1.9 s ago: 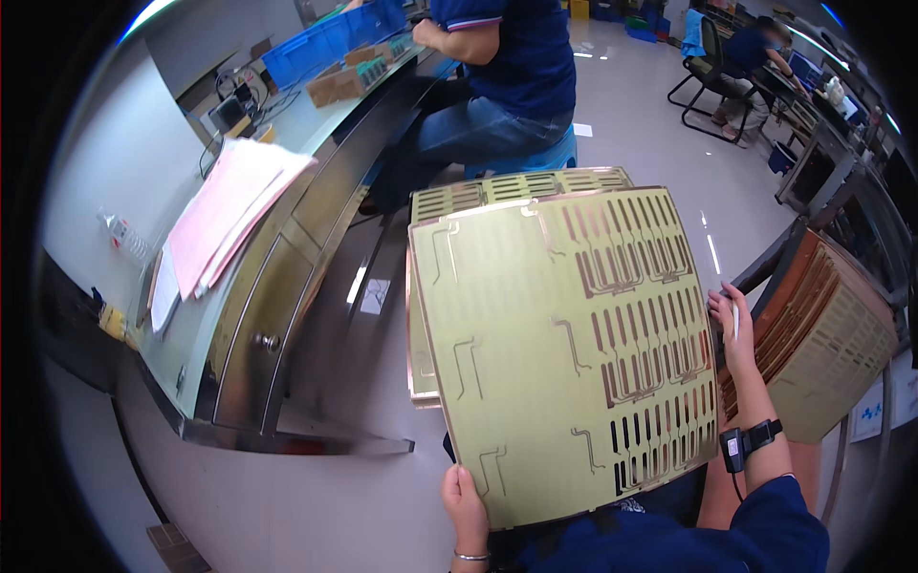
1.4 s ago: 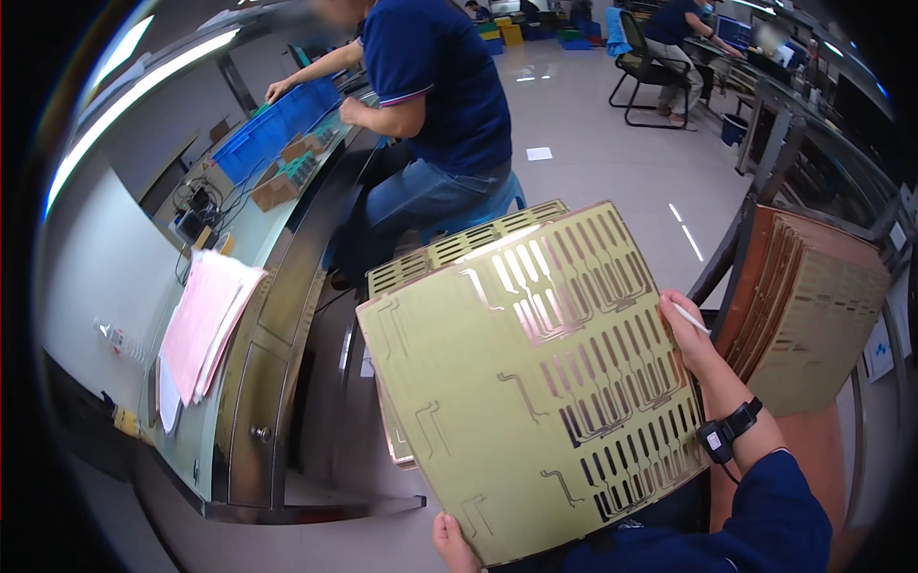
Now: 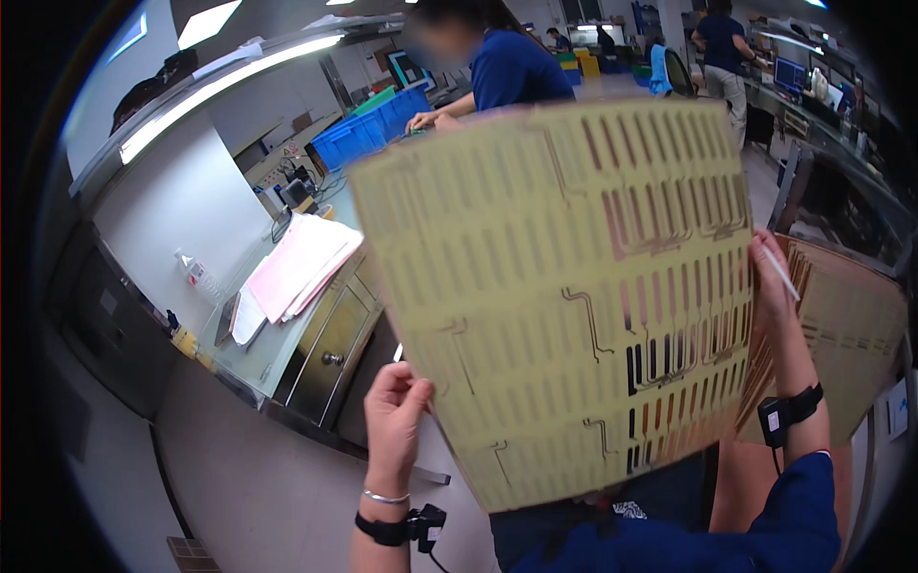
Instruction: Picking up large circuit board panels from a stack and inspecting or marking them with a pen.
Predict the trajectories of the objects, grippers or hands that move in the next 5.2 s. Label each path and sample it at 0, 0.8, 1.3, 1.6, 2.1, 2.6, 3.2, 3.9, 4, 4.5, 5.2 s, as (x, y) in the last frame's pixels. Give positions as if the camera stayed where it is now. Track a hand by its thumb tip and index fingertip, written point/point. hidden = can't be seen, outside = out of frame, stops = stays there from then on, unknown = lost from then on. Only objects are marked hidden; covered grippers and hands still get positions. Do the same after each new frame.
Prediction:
large green circuit board panel with copper traces: (574, 304) (582, 314) (590, 374) (582, 394) (576, 385) stops
white pen-like tool: (780, 274) (753, 236) (643, 242) (629, 280) (541, 417) (537, 422) (537, 416) (539, 410) (539, 414) (535, 421) (582, 383)
left hand: (428, 376)/(424, 370) (481, 400)/(481, 397) (550, 471)/(568, 464) (568, 489)/(586, 483) (514, 479)/(524, 466) (512, 480)/(517, 467) (511, 480)/(516, 469) (510, 479)/(514, 467) (511, 480)/(515, 468) (508, 478)/(513, 467) (504, 479)/(509, 470)
right hand: (755, 239)/(743, 231) (726, 210)/(718, 207) (623, 243)/(623, 237) (611, 271)/(606, 259) (527, 419)/(513, 410) (524, 416)/(509, 407) (523, 413)/(508, 404) (525, 406)/(512, 398) (525, 408)/(512, 399) (520, 412)/(507, 405) (551, 389)/(551, 384)

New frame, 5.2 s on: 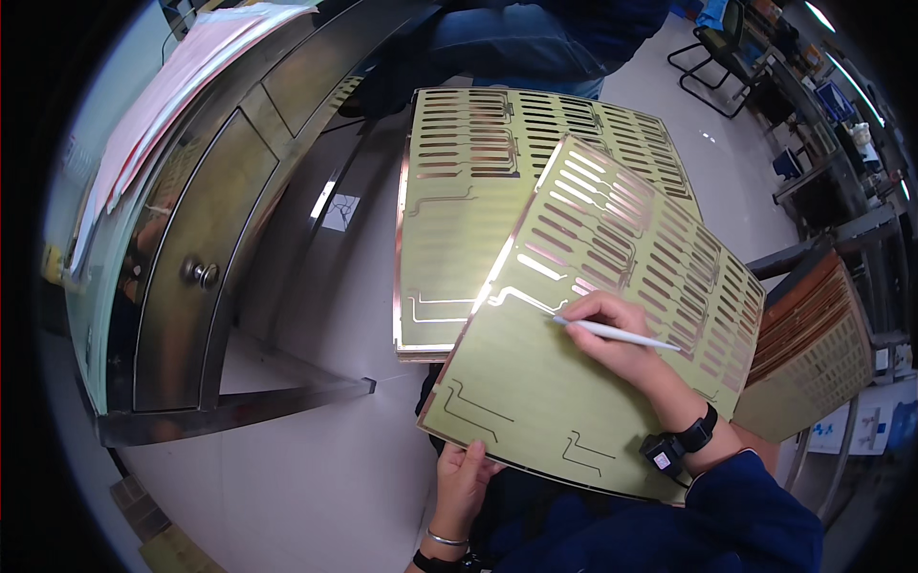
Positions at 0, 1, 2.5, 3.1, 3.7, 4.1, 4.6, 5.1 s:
large green circuit board panel with copper traces: (595, 322) (597, 335) (603, 330) (629, 336) (635, 345) (640, 339) (609, 317) (617, 334)
white pen-like tool: (617, 334) (529, 374) (543, 380) (758, 352) (750, 353) (757, 354) (733, 390) (771, 396)
left hand: (477, 441)/(480, 425) (485, 434)/(491, 413) (481, 438)/(482, 416) (467, 442)/(467, 420) (470, 453)/(464, 429) (461, 420)/(455, 391) (557, 467)/(556, 438) (557, 497)/(556, 466)
right hand: (569, 330)/(568, 321) (488, 377)/(492, 368) (514, 373)/(508, 366) (768, 321)/(772, 302) (763, 332)/(769, 316) (753, 331)/(748, 318) (731, 363)/(727, 348) (783, 372)/(783, 345)

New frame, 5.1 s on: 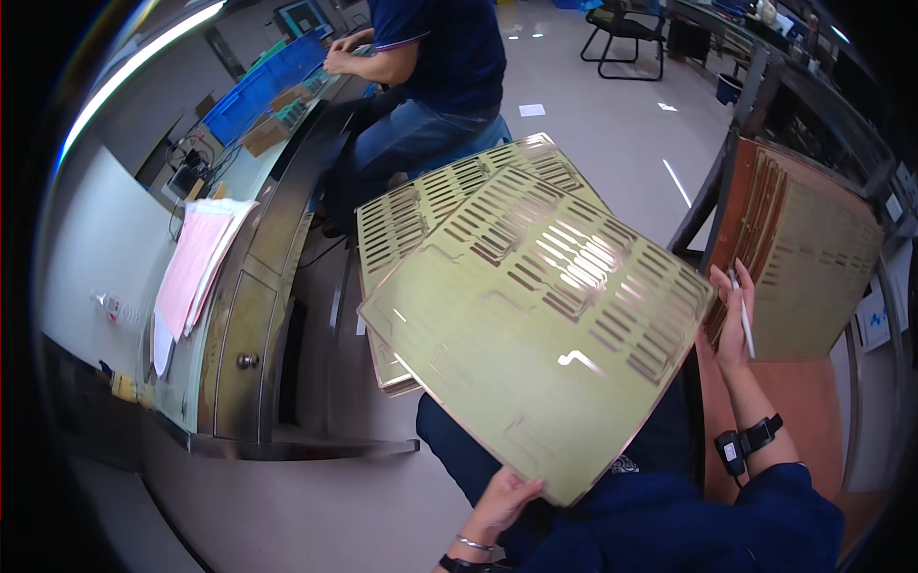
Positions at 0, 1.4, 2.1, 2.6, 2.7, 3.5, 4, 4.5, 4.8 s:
large green circuit board panel with copper traces: (538, 327) (519, 343) (513, 338) (508, 336) (508, 337) (526, 343) (520, 336) stops
white pen-like tool: (744, 318) (584, 306) (588, 291) (585, 291) (585, 292) (664, 282) (586, 280) (560, 287) (559, 287)
left hand: (543, 481)/(543, 456) (431, 478)/(446, 490) (430, 478)/(443, 490) (429, 478)/(442, 491) (429, 479)/(441, 490) (431, 474)/(451, 475) (428, 470)/(450, 470) (430, 474)/(450, 477) (431, 474)/(450, 481)
right hand: (741, 288)/(736, 263) (555, 302)/(555, 295) (563, 285)/(561, 274) (561, 284)/(560, 275) (561, 284)/(560, 276) (628, 279)/(626, 273) (562, 279)/(559, 269) (537, 289)/(534, 279) (537, 288)/(534, 279)

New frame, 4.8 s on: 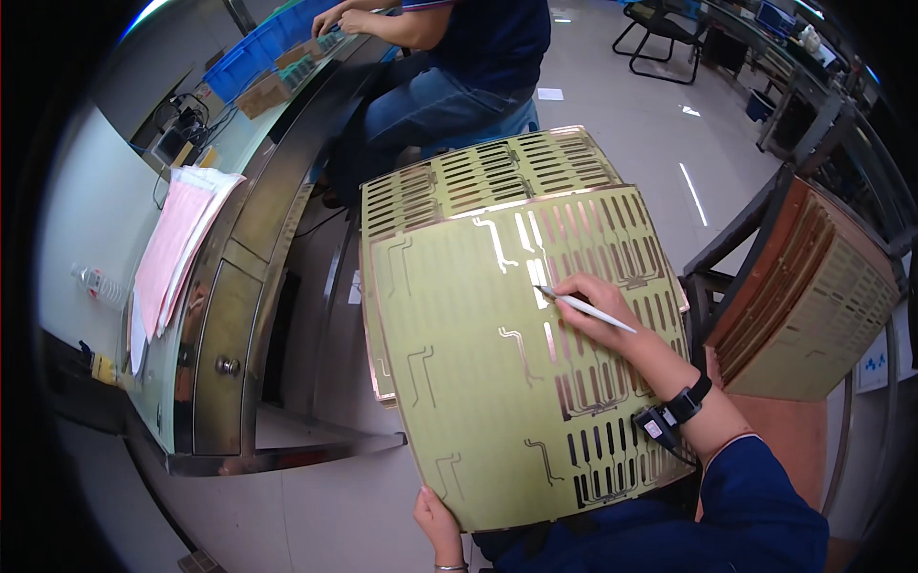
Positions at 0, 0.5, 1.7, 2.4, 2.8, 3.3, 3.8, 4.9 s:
large green circuit board panel with copper traces: (528, 351) (529, 351) (528, 350) (550, 335) (564, 335) (583, 341) (564, 344) (566, 341)
white pen-like tool: (588, 309) (588, 308) (617, 295) (731, 370) (731, 364) (743, 360) (738, 375) (712, 282)
left hand: (425, 487)/(443, 493) (425, 488)/(443, 498) (422, 489)/(442, 491) (418, 448)/(437, 440) (402, 451)/(420, 448) (411, 441)/(423, 432) (424, 464)/(434, 458) (403, 388)/(407, 387)
right hand: (564, 307)/(561, 297) (564, 307)/(563, 297) (592, 288)/(590, 282) (715, 345)/(715, 327) (714, 342)/(706, 326) (726, 340)/(715, 323) (723, 357)/(711, 344) (696, 263)/(692, 259)

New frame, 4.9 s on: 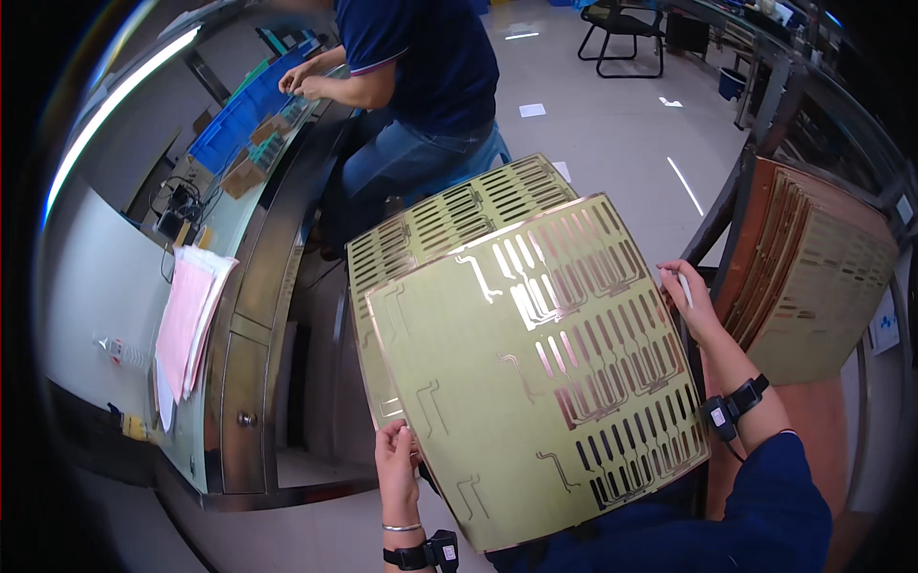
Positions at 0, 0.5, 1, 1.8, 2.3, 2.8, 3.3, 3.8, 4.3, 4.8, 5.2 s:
large green circuit board panel with copper traces: (542, 370) (493, 331) (426, 335) (527, 410) (541, 391) (547, 382) (531, 362) (523, 358) (517, 359) (523, 354) (527, 362)
white pen-like tool: (684, 286) (781, 244) (788, 210) (714, 372) (723, 404) (716, 413) (708, 443) (707, 433) (705, 434) (711, 427) (682, 442)
left hand: (402, 428)/(406, 427) (323, 445)/(329, 445) (274, 437)/(266, 432) (438, 516)/(449, 502) (429, 492)/(440, 499) (418, 495)/(435, 496) (411, 481)/(426, 477) (408, 490)/(420, 484) (409, 494)/(423, 492) (414, 492)/(430, 497) (417, 495)/(434, 503)
right hand: (665, 272)/(662, 267) (738, 201)/(730, 196) (738, 192)/(739, 170) (695, 377)/(696, 357) (695, 387)/(690, 394) (690, 393)/(681, 399) (686, 438)/(678, 427) (681, 430)/(680, 420) (679, 428)/(681, 421) (683, 425)/(681, 416) (649, 444)/(645, 436)

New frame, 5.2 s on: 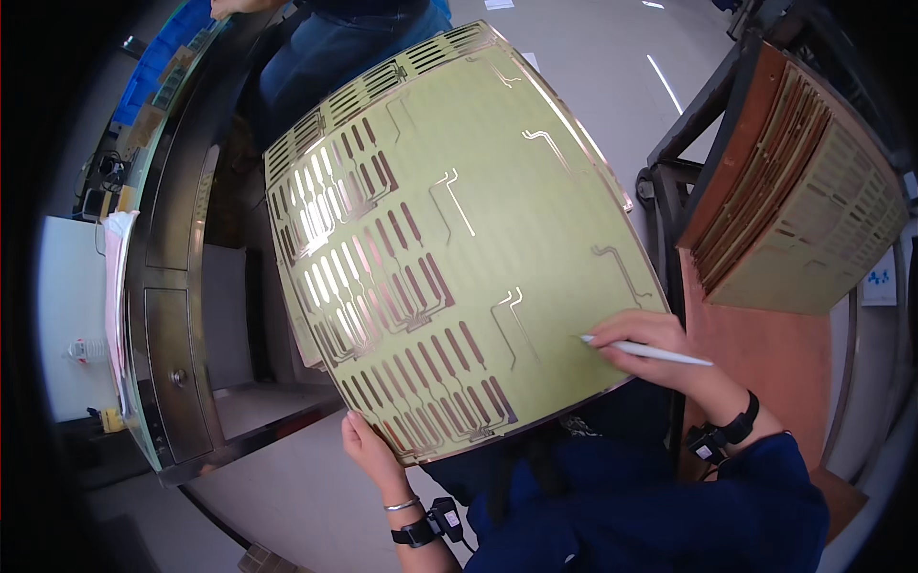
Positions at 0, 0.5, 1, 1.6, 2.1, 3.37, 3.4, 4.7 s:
large green circuit board panel with copper traces: (462, 246) (466, 248) (465, 246) (464, 243) (463, 243) hidden hidden (469, 269)
white pen-like tool: (648, 351) (612, 367) (615, 361) (616, 361) (618, 358) (612, 287) stops
right hand: (606, 350)/(600, 340) (577, 362)/(571, 354) (577, 353)/(575, 348) (578, 352)/(578, 348) (579, 354)/(574, 347) (581, 274)/(580, 265) (581, 274)/(580, 265) (574, 277)/(564, 265)

